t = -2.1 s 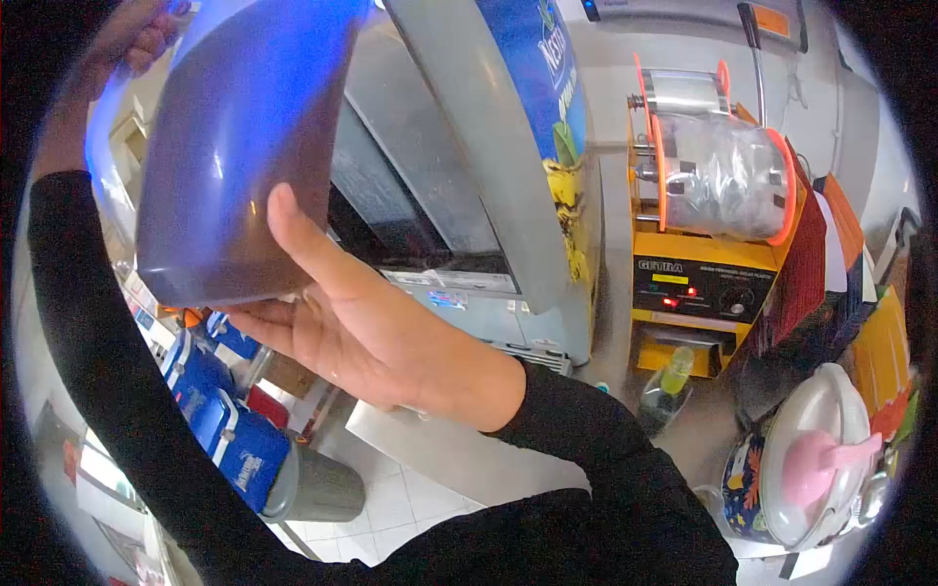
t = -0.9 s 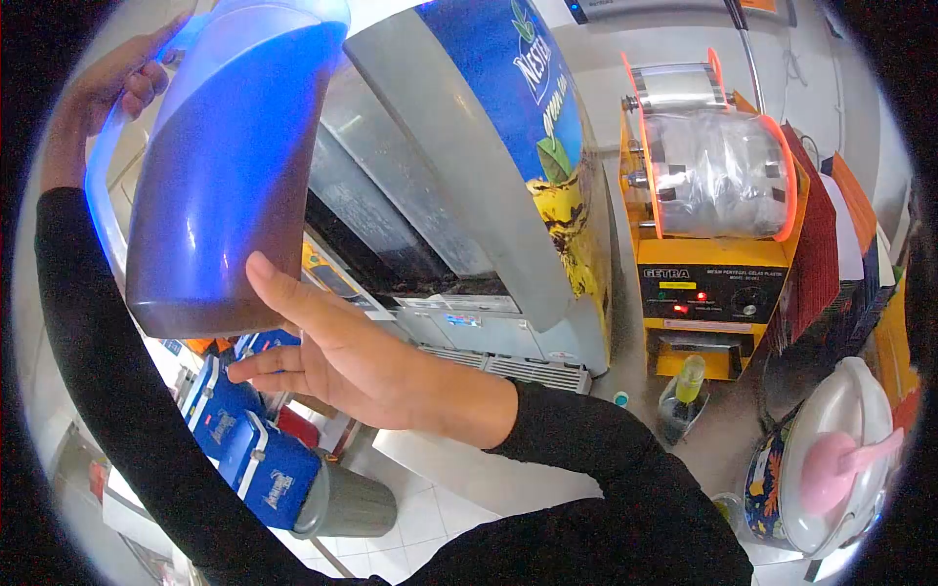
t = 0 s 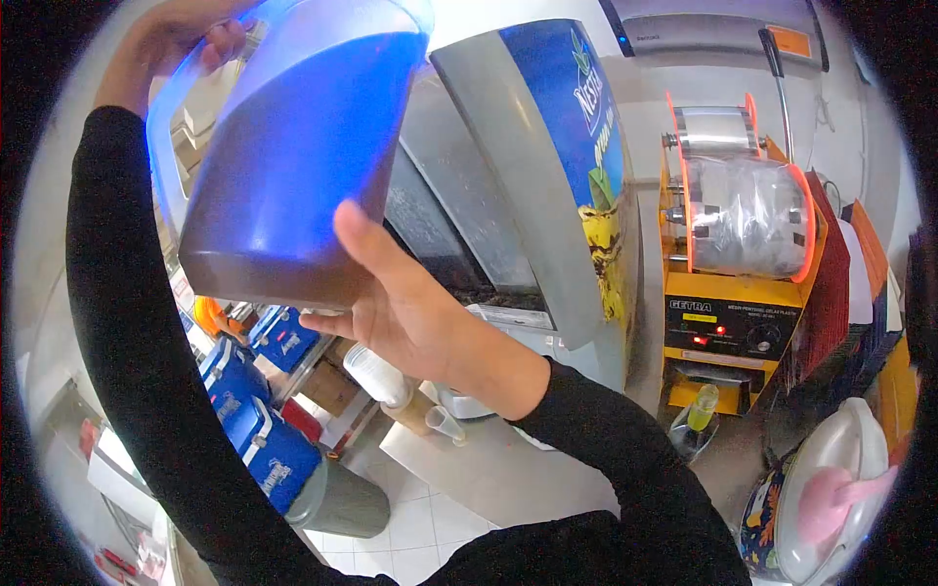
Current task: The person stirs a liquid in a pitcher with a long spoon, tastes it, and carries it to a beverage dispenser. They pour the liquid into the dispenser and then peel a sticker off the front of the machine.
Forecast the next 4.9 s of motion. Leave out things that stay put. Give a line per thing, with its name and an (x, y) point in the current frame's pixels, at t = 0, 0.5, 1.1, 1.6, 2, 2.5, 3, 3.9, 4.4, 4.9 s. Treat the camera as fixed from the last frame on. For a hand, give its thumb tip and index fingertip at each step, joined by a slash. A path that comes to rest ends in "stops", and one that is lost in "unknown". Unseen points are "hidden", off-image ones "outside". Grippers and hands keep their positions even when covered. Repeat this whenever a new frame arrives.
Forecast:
translucent plastic pitcher: (300, 149) (296, 153) (287, 147) (276, 147) (275, 138) (276, 133) (270, 131) (273, 131) (262, 137) (268, 126)
left hand: (255, 3)/(250, 36) (244, 8)/(254, 26) (213, 11)/outside (196, 39)/(231, 11) (192, 38)/(226, 7) (185, 42)/(220, 11) (135, 86)/(199, 28) (120, 173)/(147, 63) (123, 164)/(147, 67) (129, 115)/(158, 61)
right hand: (356, 197)/(300, 213) (344, 159)/(300, 186) (337, 150)/(291, 179) (343, 125)/(280, 162) (341, 124)/(286, 163) (336, 113)/(285, 159) (333, 111)/(274, 154) unknown

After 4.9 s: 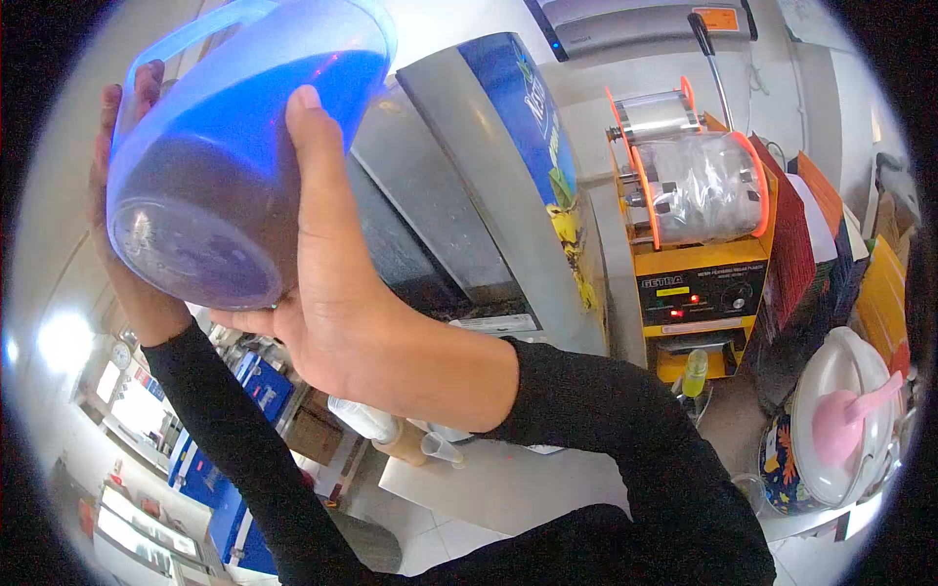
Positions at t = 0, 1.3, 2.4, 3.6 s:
translucent plastic pitcher: (246, 149) (247, 126) (257, 107) (233, 121)
left hand: (100, 141)/(127, 88) (142, 98)/(154, 53) (171, 77)/(171, 37) (154, 31)/outside
right hand: (327, 94)/(245, 178) (317, 58)/(230, 161) (312, 81)/(247, 148) (286, 270)/(277, 322)

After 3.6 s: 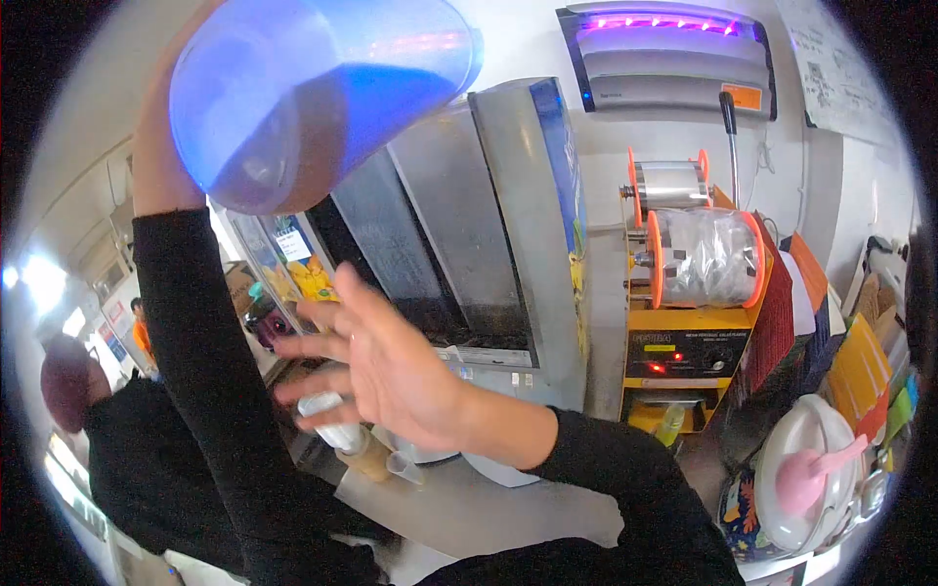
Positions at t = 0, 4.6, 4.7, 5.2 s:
translucent plastic pitcher: (315, 91) (342, 64) (338, 71) (389, 197)
left hand: outside (207, 67)/(269, 38) (201, 85)/(261, 43) (360, 373)/(313, 316)
right hand: (343, 268)/(294, 317) (311, 167)/(244, 27) (309, 181)/(251, 26) (388, 331)/(464, 232)

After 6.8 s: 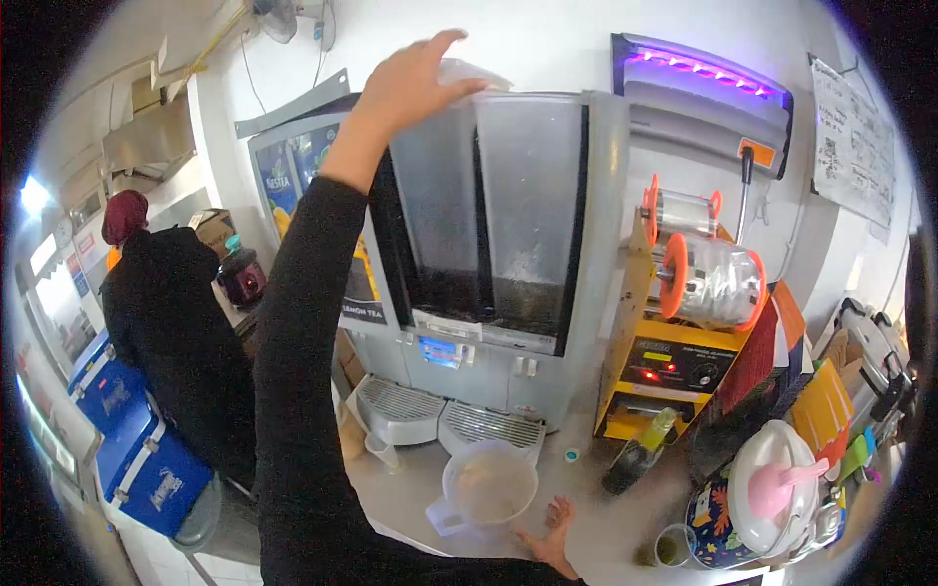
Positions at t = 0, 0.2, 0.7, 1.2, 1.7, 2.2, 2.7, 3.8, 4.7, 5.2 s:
clear plastic tank lid: (469, 75) (476, 68) (553, 60) (553, 88) (544, 88) (534, 88) (534, 88) hidden hidden hidden
lychee and green tea dispenser front panel: (296, 105) (296, 105) (296, 105) (296, 105) (296, 105) (314, 101) (315, 50) (477, 216) (473, 221) (480, 230)
left hand: (475, 81)/(455, 43) (486, 59)/(459, 42) (585, 69)/(562, 46) (579, 71)/(577, 65) (513, 88)/(517, 55) (318, 117)/(304, 97) (237, 46)/(203, 26) (512, 117)/(530, 80) (476, 254)/(450, 220) (496, 172)/(487, 148)
right hand: (514, 534)/(565, 499) (532, 530)/(575, 500) (531, 513)/(557, 490) (544, 507)/(561, 490) (571, 413)/(577, 404) (586, 375)/(581, 370) (591, 370)/(602, 364) (541, 367)/(553, 357) (543, 365)/(570, 378) (543, 365)/(568, 378)

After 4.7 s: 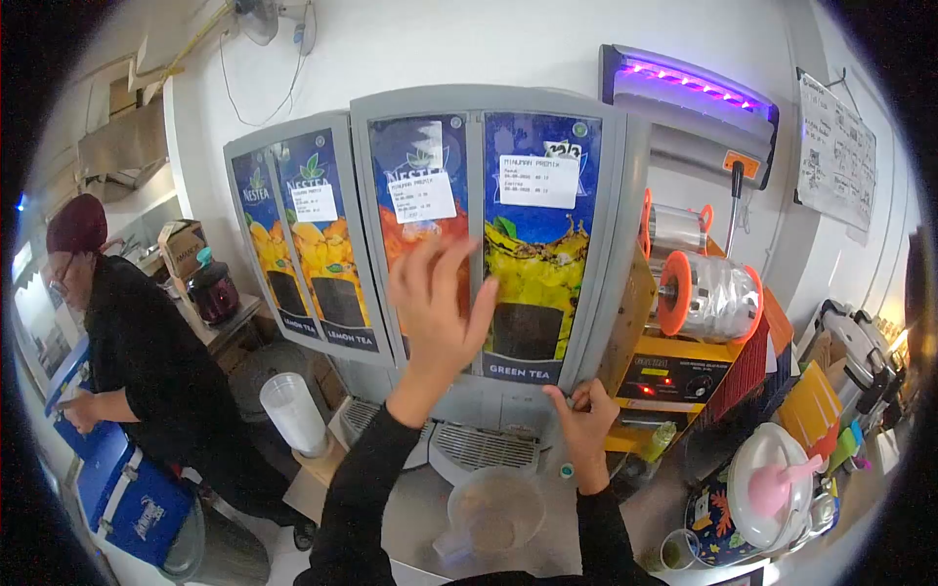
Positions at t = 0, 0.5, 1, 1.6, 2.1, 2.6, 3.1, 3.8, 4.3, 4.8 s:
white printed sticker: (536, 182) (536, 182) (536, 182) (536, 182) (536, 182) (548, 182) (547, 181) (543, 181) (570, 204) (485, 305)
left hand: (490, 281)/(464, 244) (520, 192)/(511, 164) (536, 202)/(515, 171) (523, 196)/(496, 169) (514, 186)/(494, 173) (524, 176)/(504, 165) (516, 165)/(503, 162) (505, 177)/(506, 170) (560, 220)/(568, 212) (488, 297)/(474, 275)

